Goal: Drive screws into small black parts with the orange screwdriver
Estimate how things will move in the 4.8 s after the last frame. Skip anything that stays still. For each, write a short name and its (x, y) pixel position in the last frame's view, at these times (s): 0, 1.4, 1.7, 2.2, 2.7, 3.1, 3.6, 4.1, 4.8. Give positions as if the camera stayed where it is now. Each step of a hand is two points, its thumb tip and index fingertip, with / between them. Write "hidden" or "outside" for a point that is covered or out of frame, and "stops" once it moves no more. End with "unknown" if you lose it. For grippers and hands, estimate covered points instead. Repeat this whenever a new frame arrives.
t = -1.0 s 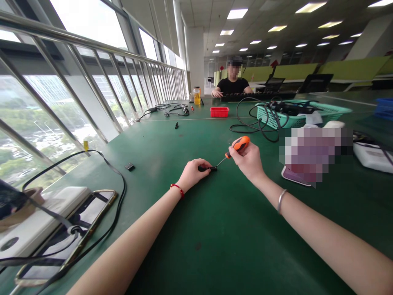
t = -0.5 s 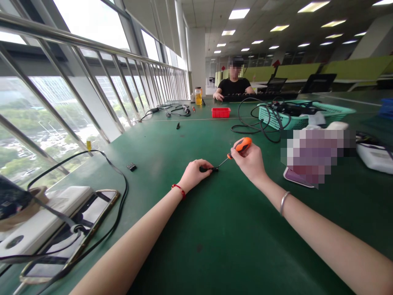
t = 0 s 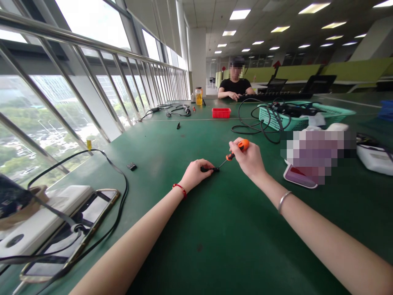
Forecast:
right hand: (229, 144)/(233, 154) (230, 144)/(234, 148) (235, 144)/(234, 139) (235, 146)/(235, 137) (232, 147)/(231, 144) (233, 146)/(231, 135) (229, 144)/(230, 136) (230, 146)/(228, 136) (227, 144)/(231, 147)

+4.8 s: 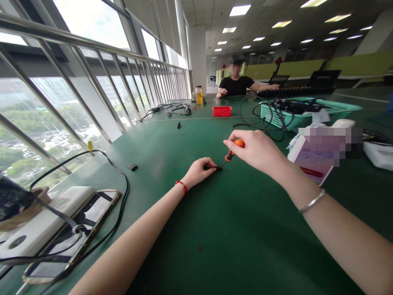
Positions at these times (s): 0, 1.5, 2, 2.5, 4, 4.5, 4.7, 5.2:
orange and black screwdriver: (233, 151) hidden hidden (246, 143) (222, 147) stops

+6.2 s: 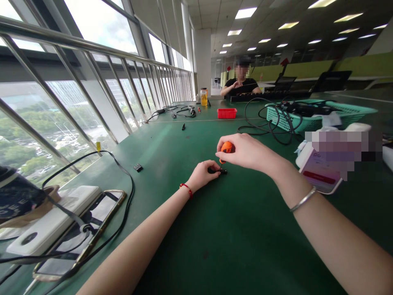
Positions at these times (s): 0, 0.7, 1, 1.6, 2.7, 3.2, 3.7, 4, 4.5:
orange and black screwdriver: (225, 152) (236, 150) (236, 149) (239, 148) (239, 148) (238, 148) (234, 150) (240, 154) (242, 156)
right hand: (219, 155)/(222, 157) (231, 146)/(234, 154) (232, 145)/(234, 153) (237, 141)/(238, 151) (237, 141)/(238, 151) (234, 137)/(236, 151) (226, 143)/(233, 147) (238, 150)/(242, 144) (241, 158)/(246, 148)

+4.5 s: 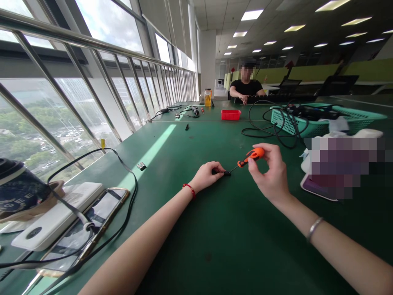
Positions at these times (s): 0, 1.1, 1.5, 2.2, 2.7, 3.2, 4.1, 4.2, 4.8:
orange and black screwdriver: (249, 158) (254, 166) (252, 163) (249, 161) (248, 160) (249, 159) (251, 159) (251, 164) (251, 163)

